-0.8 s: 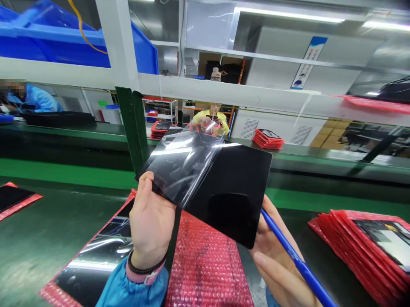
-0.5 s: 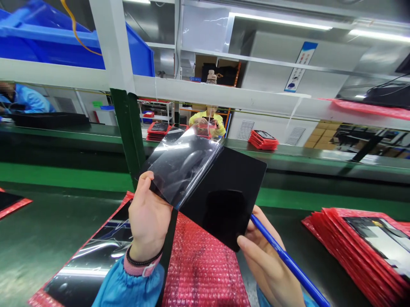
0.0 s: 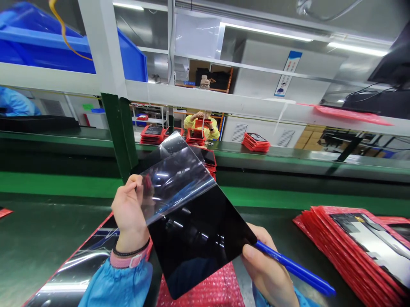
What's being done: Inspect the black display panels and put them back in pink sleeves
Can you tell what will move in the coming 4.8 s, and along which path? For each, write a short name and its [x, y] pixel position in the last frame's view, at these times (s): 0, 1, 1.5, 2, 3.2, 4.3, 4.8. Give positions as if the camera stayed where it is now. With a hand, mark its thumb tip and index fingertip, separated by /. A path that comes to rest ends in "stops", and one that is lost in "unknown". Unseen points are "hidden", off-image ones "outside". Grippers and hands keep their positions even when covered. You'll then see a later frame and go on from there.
black display panel: [189, 217] [197, 231] [197, 229] [203, 234] [241, 230] [219, 241] [219, 242]
blue pen: [293, 268] [268, 270] [250, 261] hidden [289, 221] hidden hidden
clear protective film: [174, 181] [191, 222] [193, 227] [198, 240] [255, 239] hidden hidden
left hand: [135, 183]/[135, 188] [157, 197]/[167, 204] [159, 206]/[168, 215] [161, 226]/[176, 234] [211, 250]/[219, 217] [184, 204]/[189, 184] [201, 232]/[191, 179]
right hand: [248, 247]/[240, 225] [217, 249]/[220, 206] [213, 258]/[235, 245] unknown

